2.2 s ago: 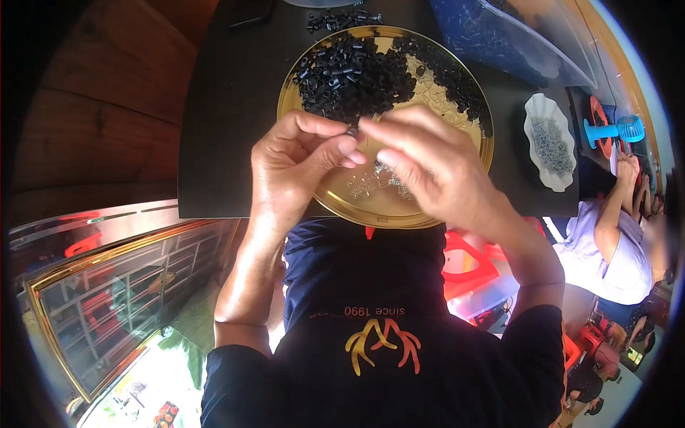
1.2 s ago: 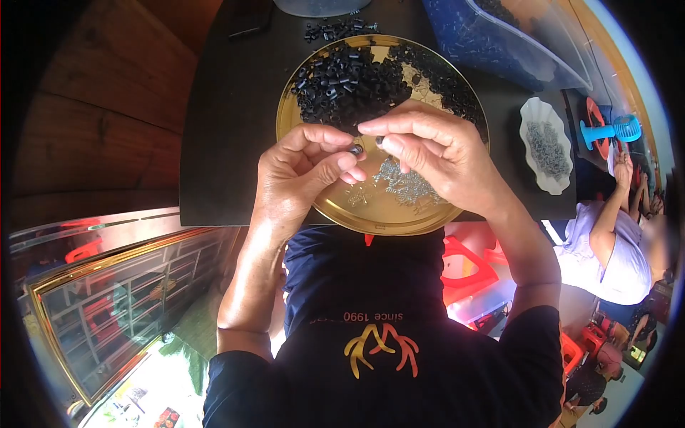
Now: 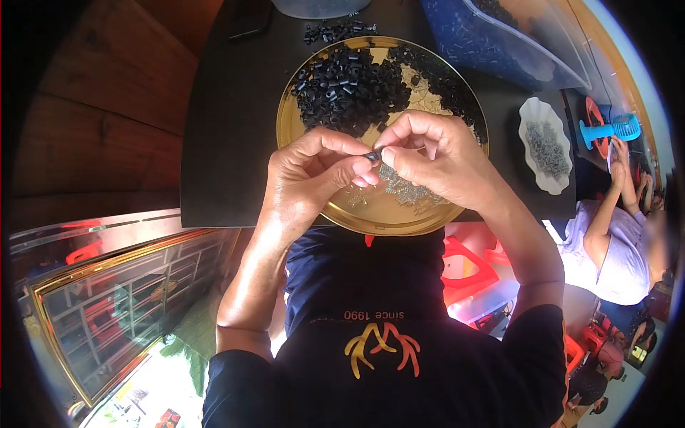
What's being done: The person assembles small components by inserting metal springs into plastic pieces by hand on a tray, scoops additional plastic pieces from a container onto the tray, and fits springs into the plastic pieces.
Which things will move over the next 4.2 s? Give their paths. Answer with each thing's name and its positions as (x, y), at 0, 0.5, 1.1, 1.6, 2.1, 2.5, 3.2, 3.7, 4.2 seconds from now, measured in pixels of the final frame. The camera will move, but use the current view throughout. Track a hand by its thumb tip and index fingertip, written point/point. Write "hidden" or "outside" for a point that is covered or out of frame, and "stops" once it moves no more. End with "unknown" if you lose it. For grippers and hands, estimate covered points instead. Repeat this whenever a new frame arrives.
black plastic barrel piece: (371, 156) (378, 147) (386, 166) (392, 157) (385, 145) (380, 151) (380, 160) (387, 153) (396, 161)
small black plastic insert: (380, 153) (383, 147) (395, 166) (399, 157) (388, 144) (385, 149) (385, 158) (391, 152) (404, 161)
left hand: (364, 163)/(366, 150) (374, 155)/(375, 146) (381, 173)/(388, 154) (386, 166)/(394, 149) (381, 154)/(383, 141) (374, 158)/(376, 142) (372, 166)/(375, 153) (382, 159)/(385, 150) (389, 165)/(398, 150)
right hand: (387, 158)/(384, 154) (386, 150)/(387, 147) (406, 163)/(368, 164) (415, 152)/(374, 153) (404, 141)/(389, 137) (399, 148)/(384, 143) (394, 159)/(384, 158) (394, 163)/(399, 160) (419, 161)/(389, 167)

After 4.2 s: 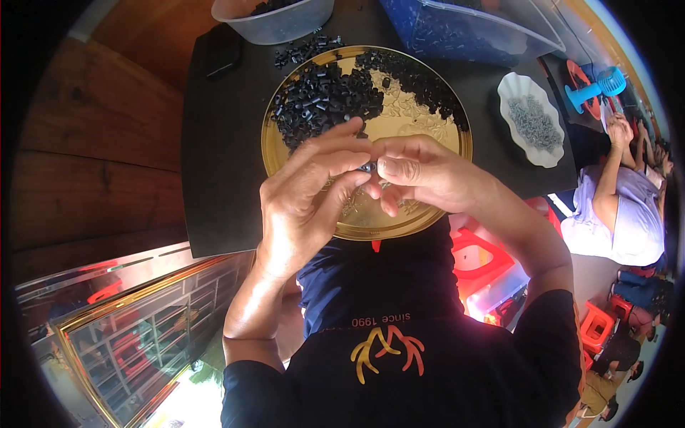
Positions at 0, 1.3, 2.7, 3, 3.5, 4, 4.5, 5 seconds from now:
black plastic barrel piece: hidden hidden (271, 168) (275, 178) (316, 190) (324, 185) (362, 169) (381, 180)
small metal spring: hidden hidden hidden hidden hidden hidden (393, 158) (386, 178)
left hand: (361, 173)/(364, 157) (292, 98)/(284, 75) (272, 174)/(269, 165) (274, 184)/(269, 174) (314, 198)/(307, 184) (324, 191)/(318, 179) (359, 179)/(357, 162) (381, 188)/(381, 176)
right hand: (386, 163)/(362, 174) (363, 139)/(377, 132) (374, 168)/(374, 163) (382, 197)/(384, 193) (425, 135)/(426, 129) (405, 153)/(404, 149) (408, 161)/(415, 151) (397, 182)/(398, 167)

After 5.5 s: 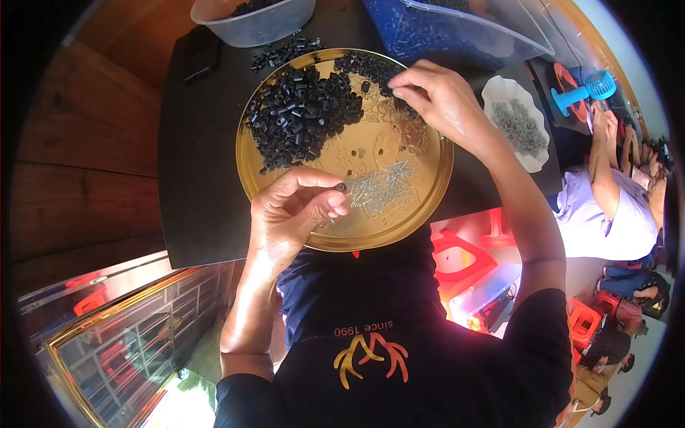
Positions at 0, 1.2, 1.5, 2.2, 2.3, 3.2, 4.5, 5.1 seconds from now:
black plastic barrel piece: (340, 187) (341, 185) (340, 183) (337, 170) (339, 172) (345, 161) hidden hidden
left hand: (339, 199)/(338, 181) (339, 197)/(338, 177) (337, 194)/(337, 176) (335, 177)/(333, 162) (337, 180)/(334, 165) (345, 171)/(342, 158) outside (291, 128)/(287, 103)
right hand: (401, 92)/(398, 86) (392, 97)/(391, 91) (389, 112)/(386, 106) (361, 158)/(347, 147) (358, 165)/(349, 158) (353, 171)/(361, 158) (385, 103)/(379, 101) (367, 101)/(359, 92)

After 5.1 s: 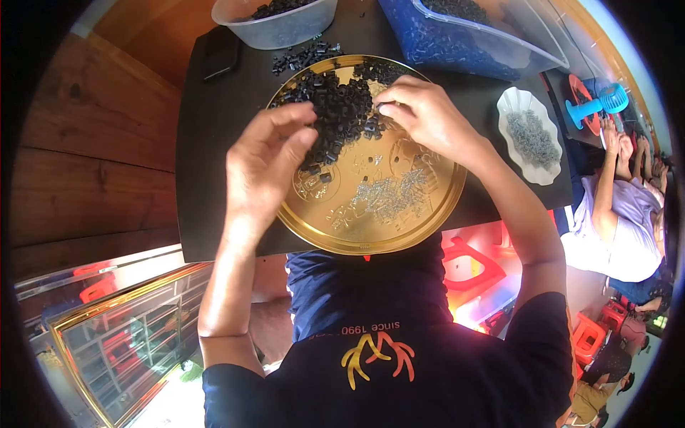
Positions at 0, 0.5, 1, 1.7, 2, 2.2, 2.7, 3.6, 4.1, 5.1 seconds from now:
black plastic barrel piece: hidden (368, 145) (286, 149) (330, 159) (324, 150) (308, 154) (311, 157) (344, 153) (336, 146) (352, 182)
left hand: (311, 134)/(308, 108) (368, 157)/(370, 136) (289, 156)/(283, 138) (334, 173)/(331, 152) (330, 162)/(328, 142) (313, 165)/(310, 146) (315, 167)/(312, 150) (348, 168)/(342, 142) (339, 158)/(333, 137) (348, 192)/(349, 175)
right hand: (385, 109)/(377, 100) (378, 135)/(354, 144) (395, 163)/(396, 159) (380, 154)/(381, 152) (395, 137)/(394, 133) (402, 150)/(398, 144) (379, 149)/(383, 144) (374, 147)/(365, 146) (361, 163)/(357, 145) (362, 182)/(355, 165)

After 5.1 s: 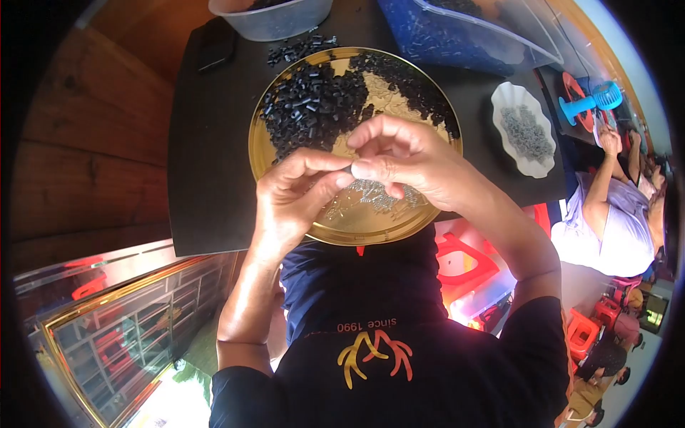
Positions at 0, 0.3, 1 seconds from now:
black plastic barrel piece: (349, 169) (325, 166) (308, 163)
left hand: (345, 179)/(346, 161) (323, 172)/(319, 159) (305, 169)/(303, 158)
right hand: (360, 167)/(352, 151) (415, 87)/(414, 79) (389, 105)/(387, 103)

